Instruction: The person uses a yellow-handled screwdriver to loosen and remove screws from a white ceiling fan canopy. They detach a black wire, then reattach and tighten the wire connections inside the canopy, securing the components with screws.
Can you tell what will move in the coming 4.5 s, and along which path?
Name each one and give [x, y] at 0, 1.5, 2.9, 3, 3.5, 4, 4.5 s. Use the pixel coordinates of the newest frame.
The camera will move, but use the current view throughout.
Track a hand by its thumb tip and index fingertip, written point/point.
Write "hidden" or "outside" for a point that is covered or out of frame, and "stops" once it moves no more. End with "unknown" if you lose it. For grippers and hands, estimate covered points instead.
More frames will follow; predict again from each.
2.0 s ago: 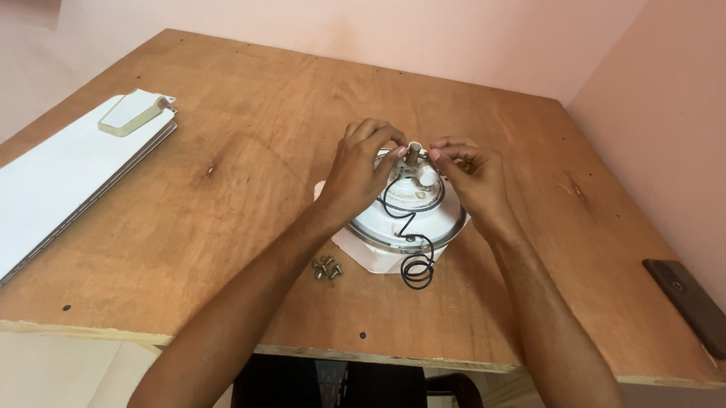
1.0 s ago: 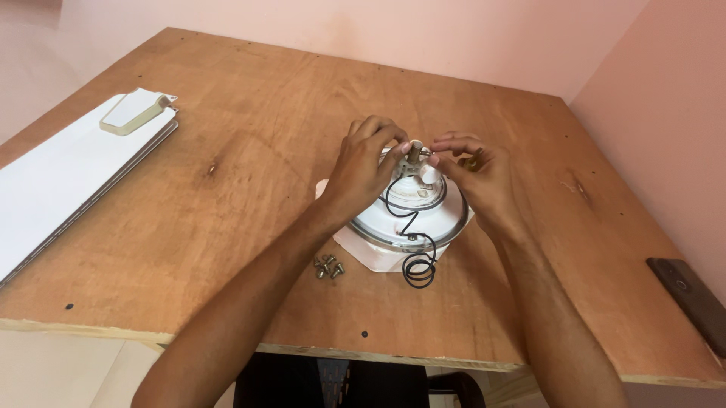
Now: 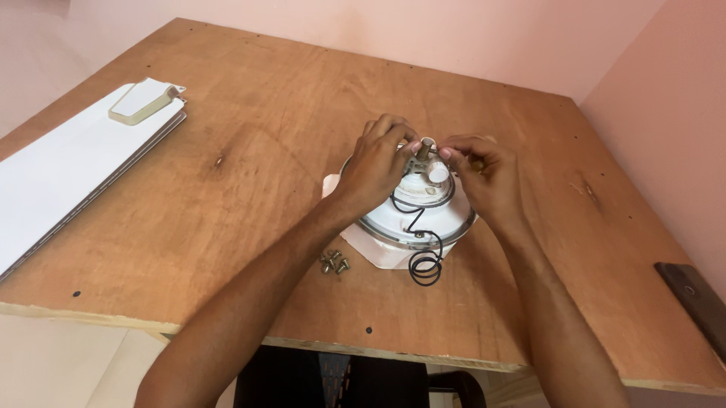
yellow-handled screwdriver: [478, 165] [502, 166] [492, 196] [491, 194] [496, 168] [478, 164] [470, 172]
long metal bolt: [425, 147] [365, 133] hidden hidden [299, 210] stops
small metal nut: [439, 150] [466, 142] [429, 187] [399, 193] [293, 213] [289, 212] [286, 211]
left hand: [418, 146]/[415, 142] [361, 134]/[352, 128] [424, 185]/[429, 180] [397, 187]/[397, 176] [291, 214]/[292, 208] [406, 168]/[397, 144] [409, 167]/[407, 148]
right hand: [445, 152]/[441, 148] [470, 146]/[476, 130] [432, 181]/[470, 141] [432, 188]/[469, 148] [470, 143]/[481, 128] [440, 155]/[453, 142] [426, 182]/[440, 156]

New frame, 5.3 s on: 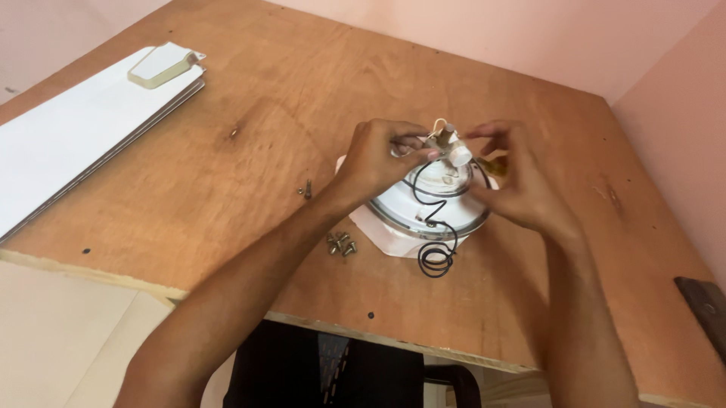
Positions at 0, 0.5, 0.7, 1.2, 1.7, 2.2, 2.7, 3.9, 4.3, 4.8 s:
yellow-handled screwdriver: [492, 165] [502, 154] [502, 173] [486, 186] [486, 184] [470, 188] [489, 183] [492, 176] [490, 178] [485, 178]
right hand: [468, 188]/[481, 137] [498, 159]/[503, 138] [500, 171]/[503, 162] [488, 187]/[492, 183] [488, 184]/[492, 182] [468, 198]/[469, 181] [485, 191]/[495, 187] [489, 178]/[498, 163] [482, 182]/[490, 168] [477, 186]/[483, 167]

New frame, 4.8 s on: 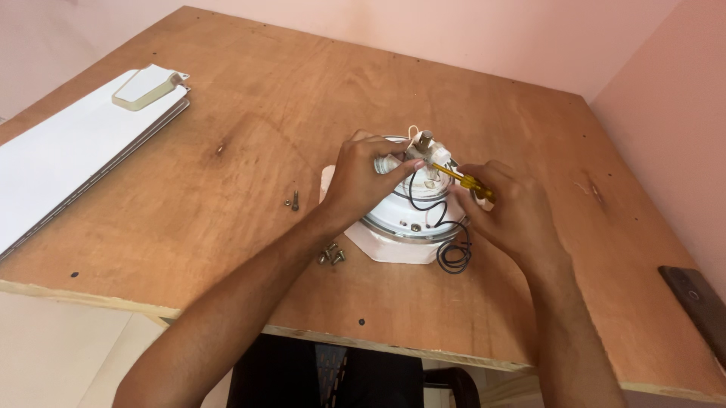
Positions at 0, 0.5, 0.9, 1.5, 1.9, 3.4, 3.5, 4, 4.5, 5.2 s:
right hand: [457, 189]/[461, 169] [466, 180]/[474, 170] [468, 174]/[473, 171] [455, 185]/[462, 179] [455, 183]/[461, 173] [458, 186]/[463, 177] [456, 186]/[464, 175] [456, 184]/[462, 169] [458, 180]/[461, 171] [450, 185]/[463, 175]

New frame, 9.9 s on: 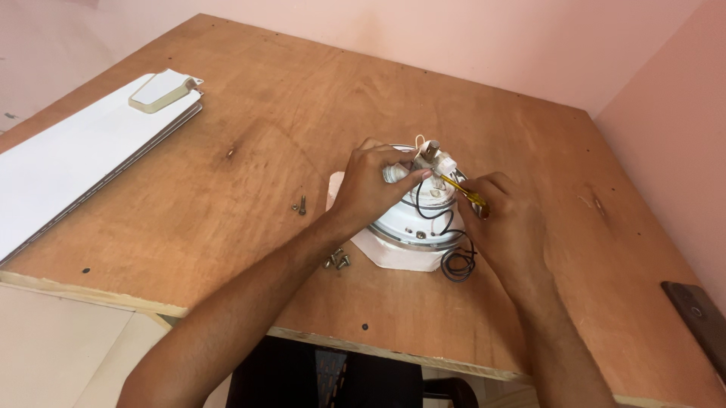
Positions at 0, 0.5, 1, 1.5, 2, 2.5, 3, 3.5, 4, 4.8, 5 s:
yellow-handled screwdriver: [465, 193] [462, 193] [467, 194] [462, 198] [461, 195] [457, 189] [451, 180] [453, 183] [454, 177] [453, 183] [454, 185]
right hand: [458, 196]/[465, 185] [457, 190]/[462, 187] [464, 189]/[466, 183] [452, 198]/[459, 182] [452, 196]/[464, 189] [439, 184]/[445, 174] [431, 177]/[441, 169] stops

